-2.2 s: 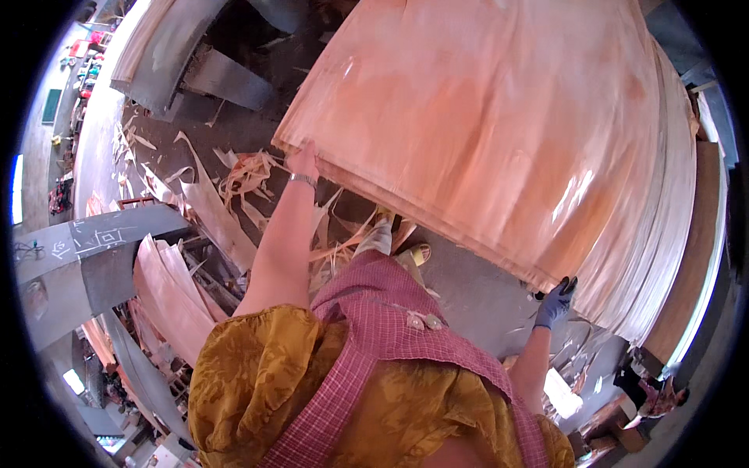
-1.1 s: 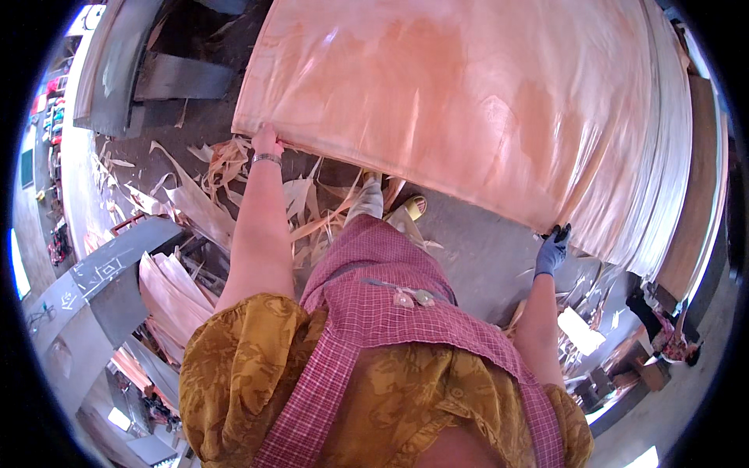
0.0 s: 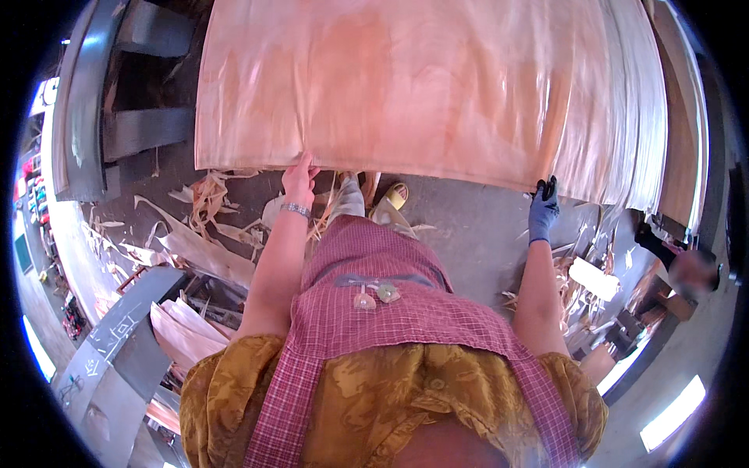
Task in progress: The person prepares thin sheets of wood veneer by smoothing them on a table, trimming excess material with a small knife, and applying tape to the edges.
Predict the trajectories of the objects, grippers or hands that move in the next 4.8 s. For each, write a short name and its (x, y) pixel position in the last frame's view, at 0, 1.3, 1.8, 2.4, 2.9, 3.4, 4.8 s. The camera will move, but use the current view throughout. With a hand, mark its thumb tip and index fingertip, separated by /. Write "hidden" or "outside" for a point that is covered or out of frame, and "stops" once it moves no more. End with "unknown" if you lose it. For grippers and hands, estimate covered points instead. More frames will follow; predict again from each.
wide veneer sheet: (386, 58) outside outside stops
long thin bamboo stick: hidden (619, 121) (634, 59) outside outside (83, 59) (47, 153)
small knife: hidden (586, 228) (561, 184) (487, 92) (239, 76) (99, 116) (68, 162)
left hand: (307, 151)/(307, 161) (390, 147)/(382, 112) (416, 155)/(406, 129) (301, 245)/(285, 228) (214, 253)/(207, 246) (155, 257)/(156, 255) (60, 213)/(63, 216)
right hand: (541, 184)/(552, 180) (585, 230)/(587, 233) (622, 180)/(619, 184) (472, 89)/(463, 101) (227, 82)/(234, 94) (96, 122)/(101, 126) (69, 167)/(70, 152)

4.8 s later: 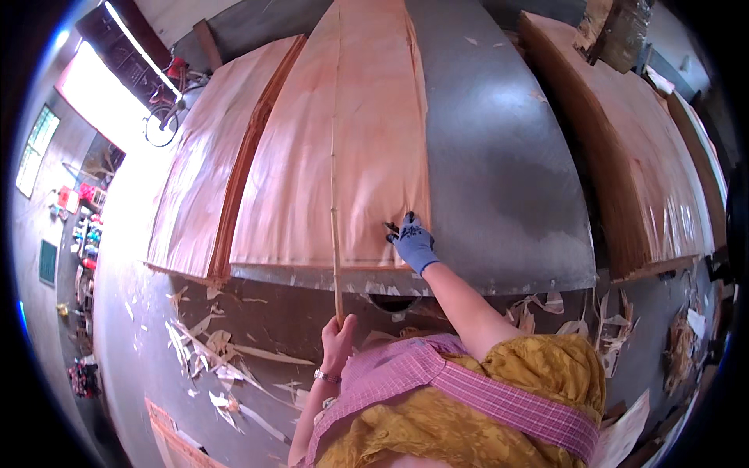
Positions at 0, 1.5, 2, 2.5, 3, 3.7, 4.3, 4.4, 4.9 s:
long thin bamboo stick: (334, 170) (309, 148) (345, 102) stops
tape dispenser with bottle on wooden pole: (620, 33) (620, 33) (620, 33) (585, 17) outside outside outside outside outside
white tape strip: hidden hidden hidden hidden (586, 64) (587, 35) (544, 85) (533, 97) (519, 148)
small knife: (392, 228) (433, 246) (495, 261) (577, 243) (597, 97) (598, 99) (566, 192) (557, 213) (582, 253)
left hand: (353, 315)/(353, 325) (287, 257)/(284, 252) (337, 214)/(333, 205) unknown
right hand: (390, 236)/(414, 212) (430, 254)/(451, 240) (490, 258)/(502, 256) (575, 235)/(574, 240) (609, 74)/(578, 68) (598, 78)/(589, 76) (560, 176)/(556, 178) (552, 199)/(549, 200) (587, 244)/(583, 242)

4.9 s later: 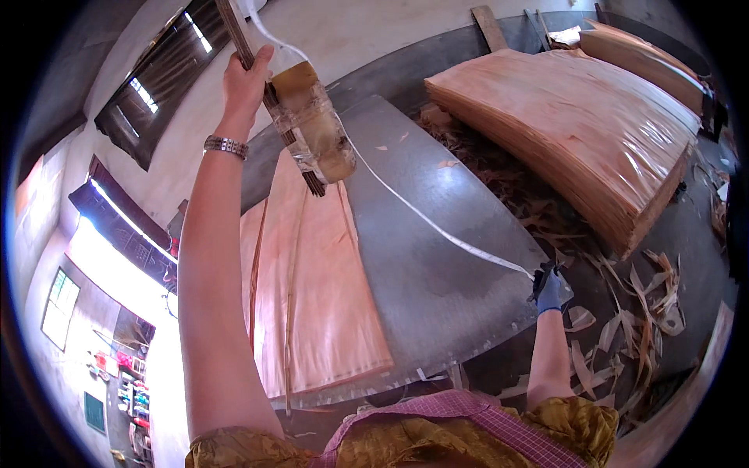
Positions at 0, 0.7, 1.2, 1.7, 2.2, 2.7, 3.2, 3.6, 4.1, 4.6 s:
tape dispenser with bottle on wooden pole: (309, 123) (320, 122) (359, 108) (359, 108) (359, 108) (359, 108) hidden hidden hidden hidden
white tape strip: (435, 228) (394, 216) (427, 238) (442, 239) (377, 297) (360, 292) (361, 263) (362, 246) (354, 245) (356, 250)
small knife: (548, 275) (396, 156) (425, 156) (398, 215) (379, 254) (367, 281) (367, 245) (361, 226) (349, 232) (350, 232)
left hand: (268, 51)/(256, 63) (277, 40)/(259, 50) (333, 154)/(338, 162) (408, 140)/(426, 150) (349, 266)/(357, 271) (336, 262)/(332, 254) (343, 237)/(345, 233) (343, 234)/(344, 233) stops
right hand: (548, 263)/(544, 265) (386, 147)/(378, 154) (402, 166)/(393, 173) (424, 179)/(425, 168) (357, 275)/(360, 259) (360, 285)/(361, 286) (359, 252)/(362, 256) (352, 229)/(355, 231) (339, 234)/(344, 235) (341, 230)/(344, 231)

